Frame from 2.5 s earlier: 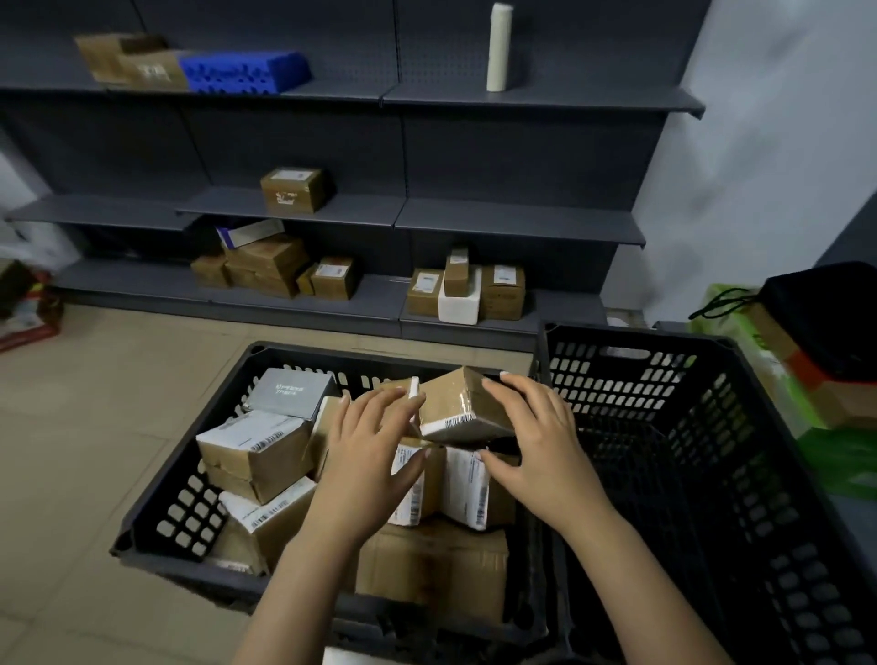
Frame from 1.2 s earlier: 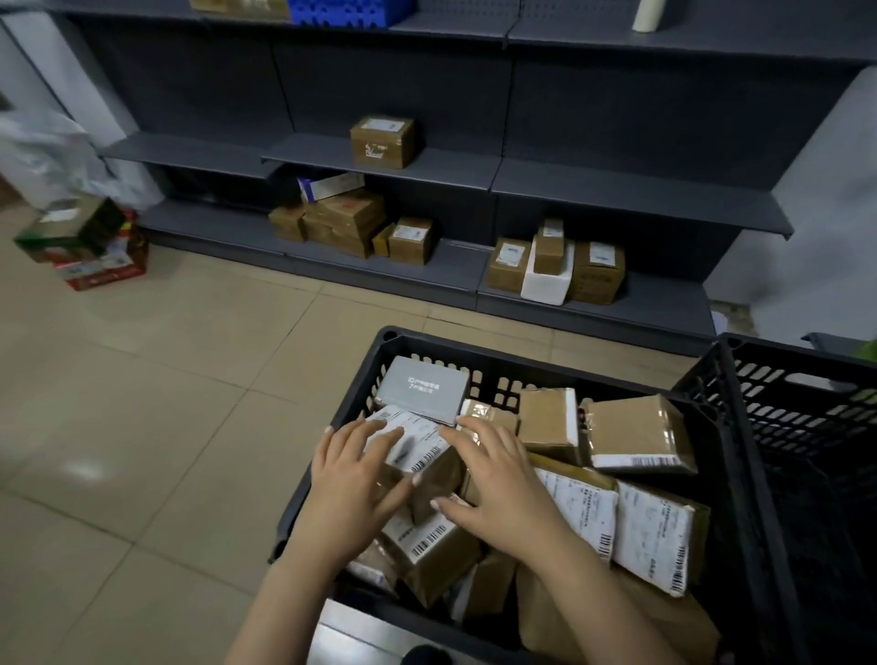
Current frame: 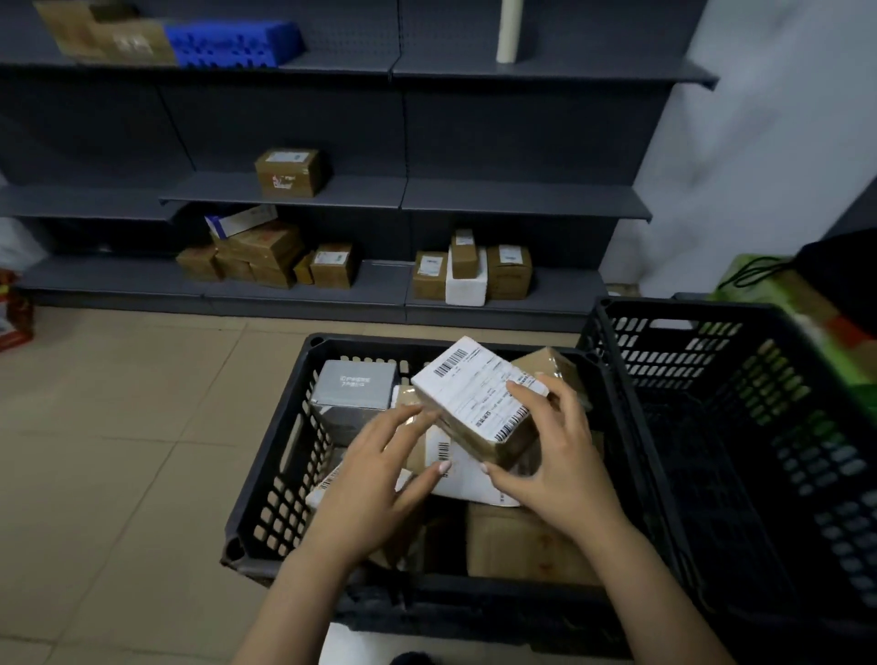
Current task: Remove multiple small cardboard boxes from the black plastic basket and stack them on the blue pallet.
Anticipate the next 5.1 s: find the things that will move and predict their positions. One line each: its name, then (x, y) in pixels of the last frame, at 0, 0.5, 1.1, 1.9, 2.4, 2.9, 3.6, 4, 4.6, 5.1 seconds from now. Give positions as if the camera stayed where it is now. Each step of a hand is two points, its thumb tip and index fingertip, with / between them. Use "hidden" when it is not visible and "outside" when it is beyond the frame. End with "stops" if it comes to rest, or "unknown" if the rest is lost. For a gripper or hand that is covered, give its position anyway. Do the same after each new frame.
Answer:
brown taped box with large white label: (482, 398) (565, 420) (589, 446) hidden hidden hidden hidden hidden hidden hidden
small labeled box with yellow tape: (459, 466) (459, 466) (502, 463) outside hidden hidden hidden hidden hidden hidden
left hand: (444, 464)/(438, 411) (467, 497)/(490, 426) (464, 515)/(498, 426) unknown
right hand: (485, 467)/(508, 386) (557, 492)/(599, 415) (556, 516)/(630, 457) unknown

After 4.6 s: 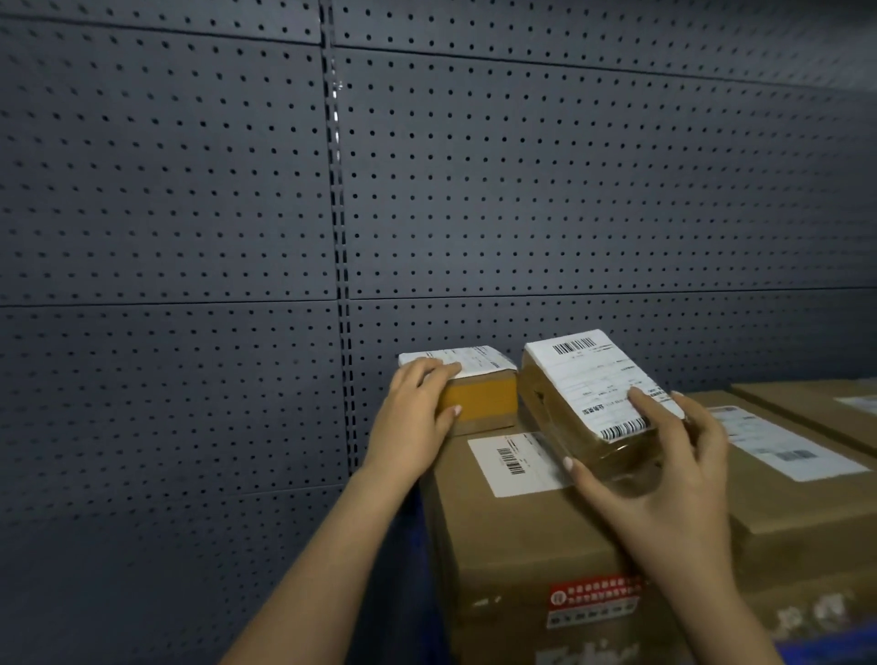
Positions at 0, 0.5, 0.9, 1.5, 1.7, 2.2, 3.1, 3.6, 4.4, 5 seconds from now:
brown taped box with large white label: (596, 403) (584, 399) (587, 397) (589, 397) (555, 399) (511, 431) (485, 409) stops
small labeled box with yellow tape: (462, 388) (463, 378) (464, 379) (469, 378) (466, 363) stops
left hand: (457, 399)/(455, 357) (458, 388)/(457, 349) (458, 388)/(454, 349) (467, 396)/(458, 351) (475, 407)/(460, 350) (495, 462)/(477, 399) (474, 430)/(460, 382) (469, 443)/(455, 379) (438, 591)/(404, 497) unknown
right hand: (571, 472)/(625, 396) (559, 465)/(610, 391) (566, 465)/(615, 390) (576, 470)/(621, 388) (561, 480)/(594, 386) (550, 485)/(544, 396) (529, 427)/(528, 369) (529, 427)/(532, 367) (505, 523)/(486, 464) unknown

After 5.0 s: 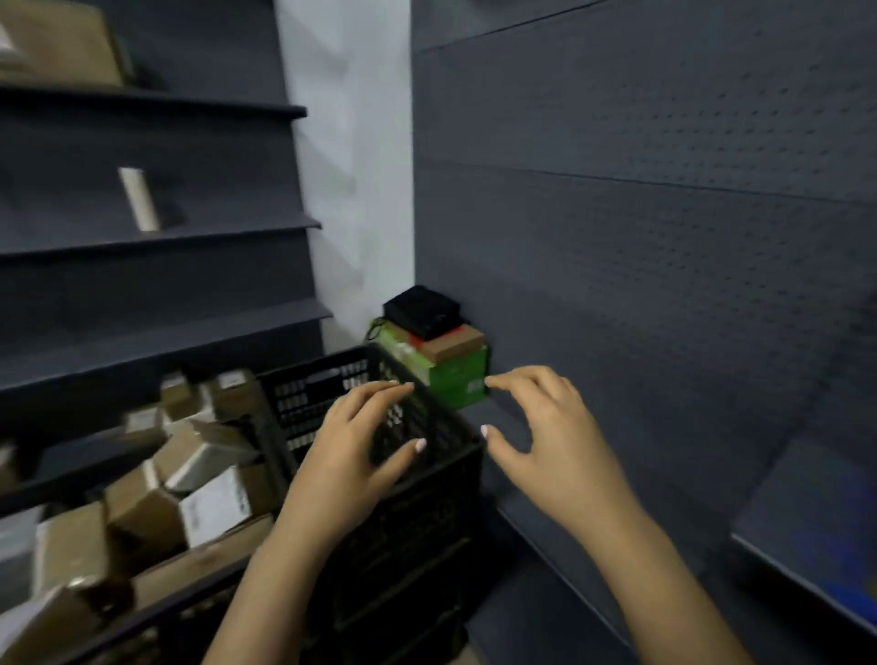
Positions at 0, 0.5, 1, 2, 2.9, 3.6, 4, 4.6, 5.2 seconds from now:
wide brown box with white label: (203, 454) (203, 454) (203, 454) (180, 437) (406, 440) (726, 497) outside outside outside
left hand: (427, 443)/(417, 388) (73, 514)/(58, 460) (153, 468)/(137, 433) (164, 455)/(149, 404) (375, 426)/(370, 365) (678, 559)/(672, 385) outside outside outside
right hand: (484, 422)/(481, 377) (152, 461)/(143, 422) (194, 434)/(185, 408) (199, 462)/(200, 429) (419, 492)/(415, 391) (730, 588)/(770, 442) outside outside outside

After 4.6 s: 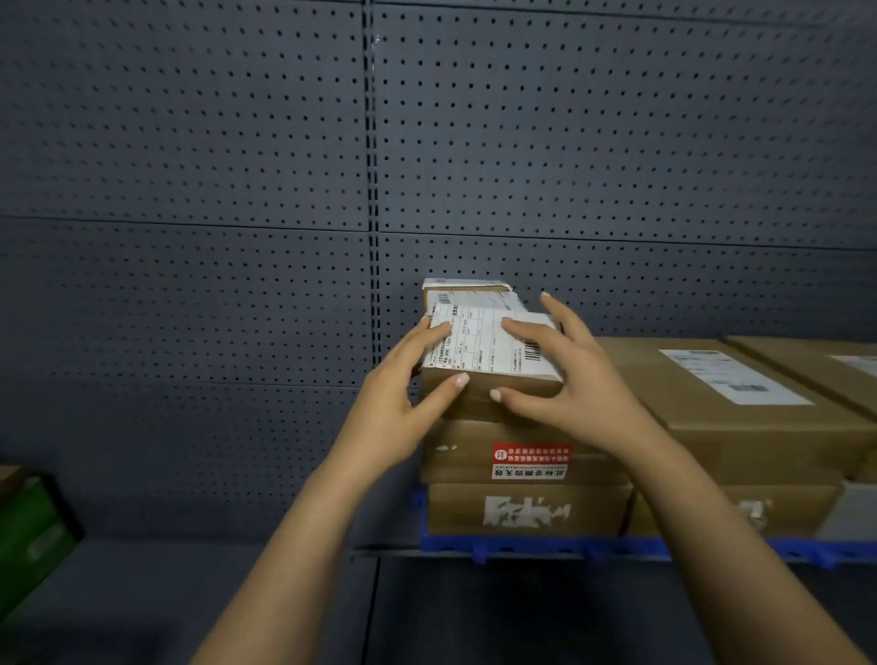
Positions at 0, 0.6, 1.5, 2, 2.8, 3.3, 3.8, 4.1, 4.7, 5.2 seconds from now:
left hand: (464, 379)/(450, 321) (467, 402)/(421, 332) (477, 406)/(417, 334) (425, 454)/(390, 381) unknown
right hand: (496, 394)/(503, 321) (496, 401)/(535, 300) (504, 410)/(544, 302) (452, 442)/(443, 348) unknown

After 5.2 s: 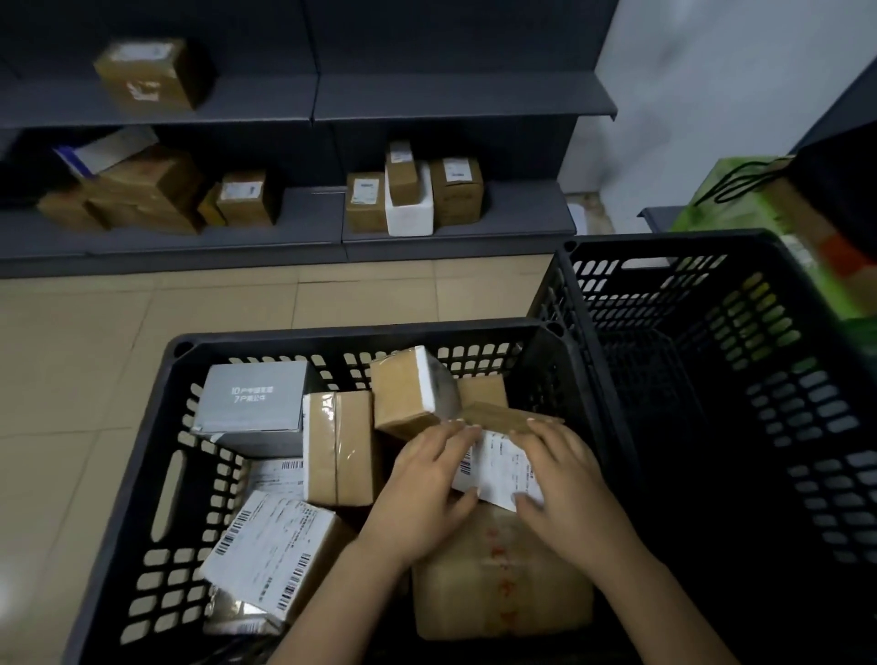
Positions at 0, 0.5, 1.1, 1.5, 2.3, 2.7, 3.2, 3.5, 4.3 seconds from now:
flat brown box with barcode label: (500, 459) (508, 462) (516, 463) (513, 419) (493, 437) (545, 460) hidden hidden hidden
small narrow brown box with white label: (414, 391) (414, 391) (414, 391) (424, 392) (435, 411) (453, 404) outside hidden hidden
left hand: (483, 482)/(480, 415) (487, 490)/(482, 427) (452, 479)/(438, 415) (433, 436)/(420, 364) (423, 453)/(437, 362) (436, 468)/(445, 373) outside unknown
right hand: (510, 485)/(505, 425) (520, 483)/(502, 423) (521, 487)/(509, 408) (516, 462)/(530, 391) (483, 482)/(518, 421) (524, 522)/(575, 454) unknown

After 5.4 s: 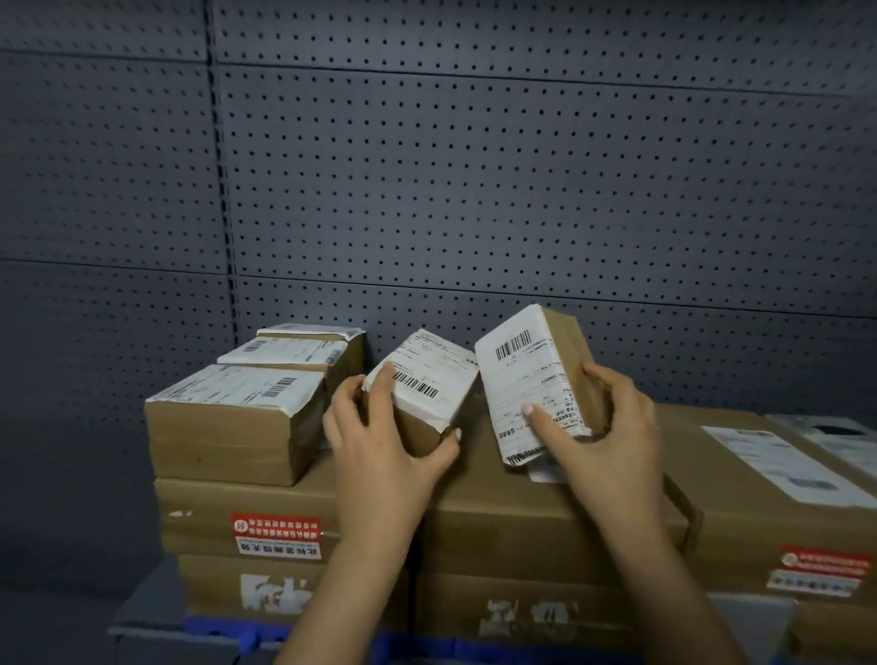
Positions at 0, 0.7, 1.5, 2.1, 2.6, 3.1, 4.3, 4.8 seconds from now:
flat brown box with barcode label: (540, 385) (538, 388) (450, 408) (368, 426) (376, 453) (355, 424) (338, 405) (329, 412)
small narrow brown box with white label: (422, 388) (400, 382) (294, 372) stops
left hand: (456, 434)/(393, 366) (421, 409)/(409, 378) (424, 492)/(427, 413) (355, 492)/(344, 406) (354, 487)/(351, 423) (325, 432)/(311, 385) (306, 436)/(297, 383) (303, 488)/(297, 427)
right hand: (528, 410)/(584, 363) (527, 415)/(576, 368) (463, 435)/(526, 406) (407, 454)/(439, 398) (405, 472)/(435, 430) (386, 439)/(422, 403) (373, 420)/(414, 371) (371, 450)/(400, 394)

